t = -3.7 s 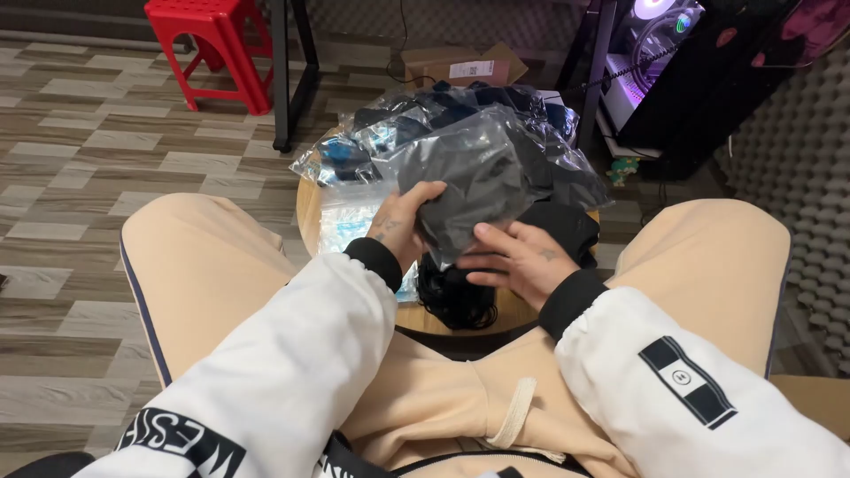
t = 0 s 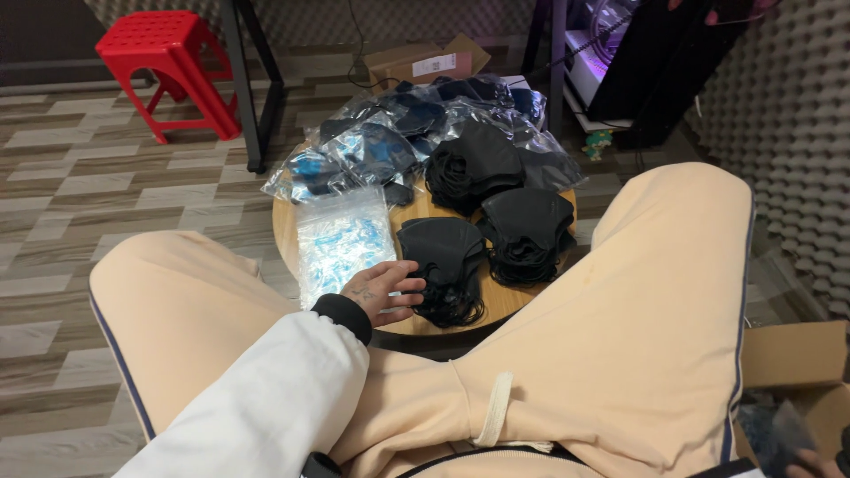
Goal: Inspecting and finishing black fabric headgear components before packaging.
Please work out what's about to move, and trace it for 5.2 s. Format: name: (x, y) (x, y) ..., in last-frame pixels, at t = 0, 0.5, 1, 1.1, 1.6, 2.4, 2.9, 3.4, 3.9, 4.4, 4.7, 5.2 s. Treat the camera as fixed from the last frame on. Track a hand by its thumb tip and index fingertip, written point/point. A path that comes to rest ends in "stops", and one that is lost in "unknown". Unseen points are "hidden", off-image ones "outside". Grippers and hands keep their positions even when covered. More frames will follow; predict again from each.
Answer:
black fabric mask: (527, 223) (527, 223) (527, 223) (527, 223) (527, 223) (527, 218) (529, 198) (428, 268) (411, 265) stops
black fabric mask: hidden hidden hidden hidden hidden hidden hidden (517, 218) (517, 218) (517, 218) (519, 216) (519, 200)
left hand: (404, 266)/(413, 266) (404, 268)/(411, 268) (406, 263)/(409, 266) (406, 263)/(410, 265) (409, 267)/(413, 267) (410, 270)/(413, 271) (404, 265)/(407, 264) (436, 242)/(427, 243) (409, 247)/(397, 254) (411, 250)/(400, 255) (410, 249)/(399, 254) (397, 245)/(389, 249)

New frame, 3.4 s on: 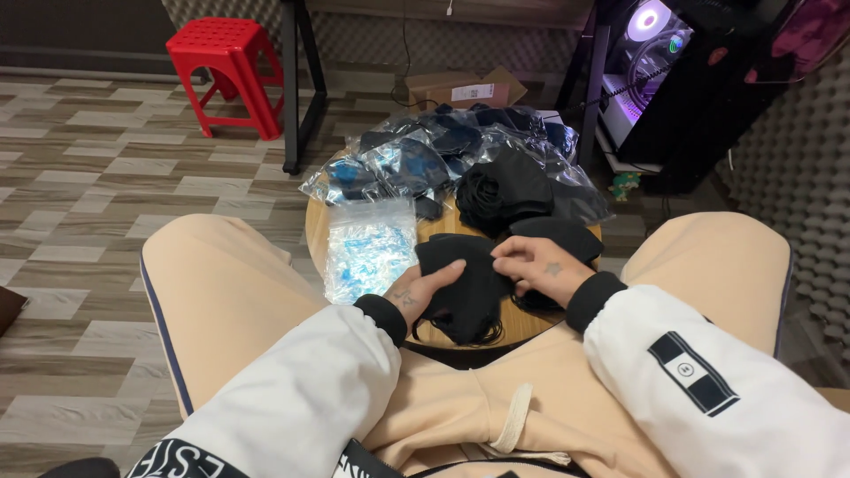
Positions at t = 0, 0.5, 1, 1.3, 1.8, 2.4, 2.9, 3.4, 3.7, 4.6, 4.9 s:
black fabric mask: (461, 281) (440, 277) (442, 278) (442, 277) (436, 276) hidden hidden hidden hidden hidden hidden
black fabric mask: (558, 239) (558, 239) (558, 239) (550, 242) (554, 226) (452, 271) (448, 280) (454, 274) (453, 275) (441, 272) (443, 275)
left hand: (470, 257)/(457, 257) (439, 259)/(424, 264) (439, 262)/(426, 266) (438, 261)/(425, 265) (426, 255)/(416, 259) (441, 258)/(436, 261) (430, 237)/(423, 256) (413, 232)/(427, 225) (415, 226)/(434, 223) (416, 249)/(412, 260) (420, 250)/(415, 261)
right hand: (501, 265)/(495, 260) (562, 239)/(570, 219) (573, 245)/(587, 218) (587, 231)/(594, 219) (596, 196)/(589, 192) (476, 252)/(479, 244) (469, 256)/(470, 252) (481, 253)/(471, 252) (479, 254)/(469, 249) (565, 242)/(569, 234) (570, 251)/(587, 224)

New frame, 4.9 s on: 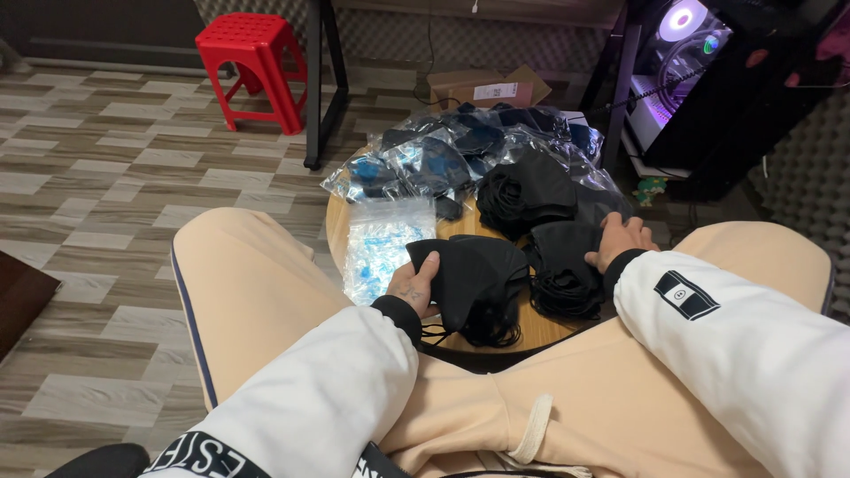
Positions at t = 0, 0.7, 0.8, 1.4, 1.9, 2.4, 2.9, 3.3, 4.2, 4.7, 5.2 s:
black fabric mask: (567, 251) (572, 249) (573, 250) (585, 240) (479, 278) (475, 280) (474, 282) (477, 283) (463, 276) stops
left hand: (437, 249)/(432, 260) (437, 249)/(434, 260) (438, 249)/(434, 260) (432, 248)/(428, 259) (445, 254)/(445, 265) (441, 235)/(439, 256) (425, 224)/(441, 222) (436, 228)/(452, 223) (429, 254)/(425, 261) stops
right hand: (590, 256)/(608, 228) (615, 230)/(616, 225) (618, 230)/(618, 225) (621, 213)/(617, 213) (506, 260)/(510, 253) (502, 262)/(507, 258) (503, 260)/(499, 256) (500, 262)/(492, 256) (576, 258)/(575, 255) (590, 249)/(595, 246) (619, 209)/(616, 206)

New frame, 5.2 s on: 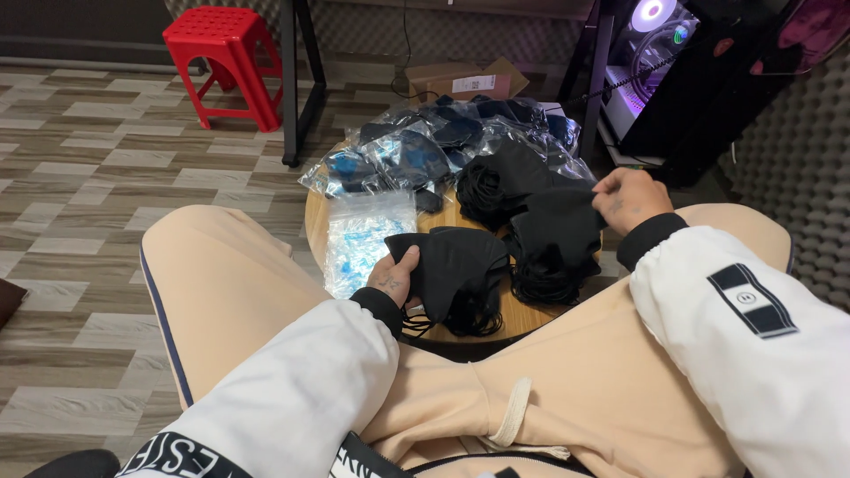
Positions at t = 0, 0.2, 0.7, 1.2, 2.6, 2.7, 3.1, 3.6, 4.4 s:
black fabric mask: (558, 228) (527, 239) (452, 267) (449, 269) (447, 270) (450, 269) (452, 268) (452, 269) hidden
black fabric mask: hidden hidden (550, 238) (550, 238) (550, 238) (550, 238) (550, 238) (553, 236) (449, 268)
left hand: (417, 246)/(411, 253) (413, 240)/(408, 249) (432, 245)/(430, 249) (422, 222)/(414, 242) (424, 241)/(416, 254) (426, 240)/(418, 253) (429, 241)/(421, 253) stops
right hand: (600, 201)/(597, 199) (560, 215)/(555, 212) (487, 249)/(493, 247) (478, 241)/(477, 241) (557, 242)/(556, 239) (557, 249)/(556, 243) (566, 245)/(568, 239) (592, 219)/(592, 216) (477, 251)/(479, 244)

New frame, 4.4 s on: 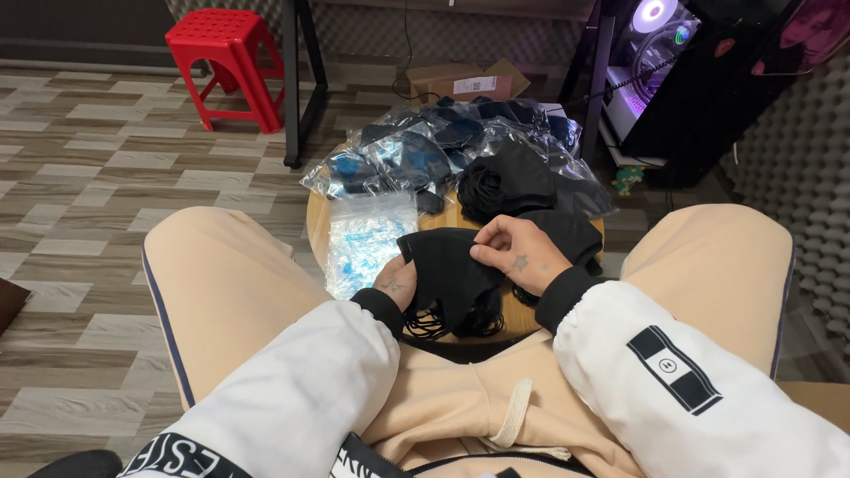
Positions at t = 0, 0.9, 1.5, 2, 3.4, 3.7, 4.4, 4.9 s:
black fabric mask: (571, 235) (571, 235) (571, 235) (571, 235) (521, 230) (450, 267) (448, 268) (444, 259)
left hand: (425, 247)/(426, 255) (403, 217)/(421, 207) (436, 235)/(437, 244) (410, 243)/(408, 253) (413, 240)/(410, 251) (419, 240)/(421, 247) (431, 221)/(426, 242) (399, 215)/(422, 205)
right hand: (477, 252)/(479, 245) (478, 238)/(470, 247) (474, 237)/(471, 245) (555, 232)/(557, 231) (540, 210)/(537, 206) (480, 248)/(481, 238) (475, 242)/(481, 236) (472, 237)/(466, 245)

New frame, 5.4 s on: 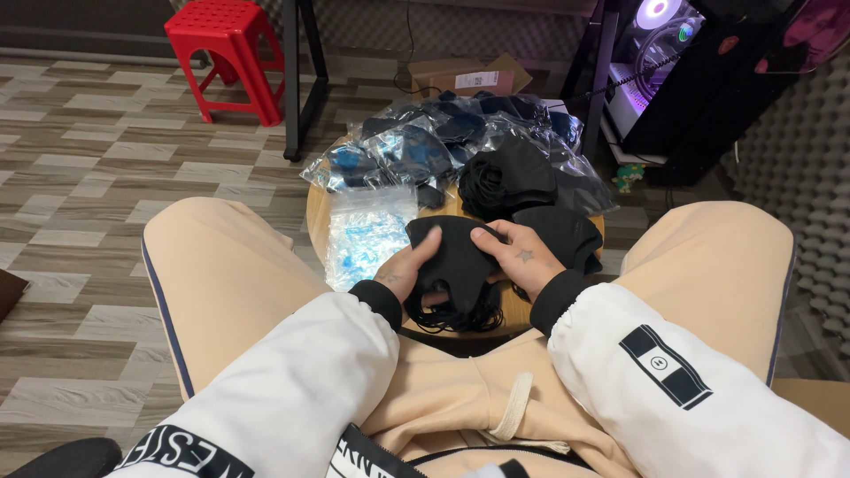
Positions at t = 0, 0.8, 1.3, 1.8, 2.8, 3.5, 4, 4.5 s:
black fabric mask: (562, 232) (562, 232) (562, 232) (556, 230) (452, 257) (451, 264) (449, 258) (456, 256)
left hand: (436, 223)/(437, 233) (419, 238)/(415, 247) (421, 238)/(415, 248) (420, 240)/(415, 248) (422, 233)/(421, 240) (424, 221)/(434, 244) (407, 207)/(434, 203) (425, 235)/(423, 244)
right hand: (473, 230)/(472, 239) (559, 250)/(559, 243) (578, 238)/(584, 227) (596, 221)/(595, 217) (490, 243)/(493, 236) (476, 237)/(480, 237) (475, 235)/(468, 242) (502, 222)/(505, 224)

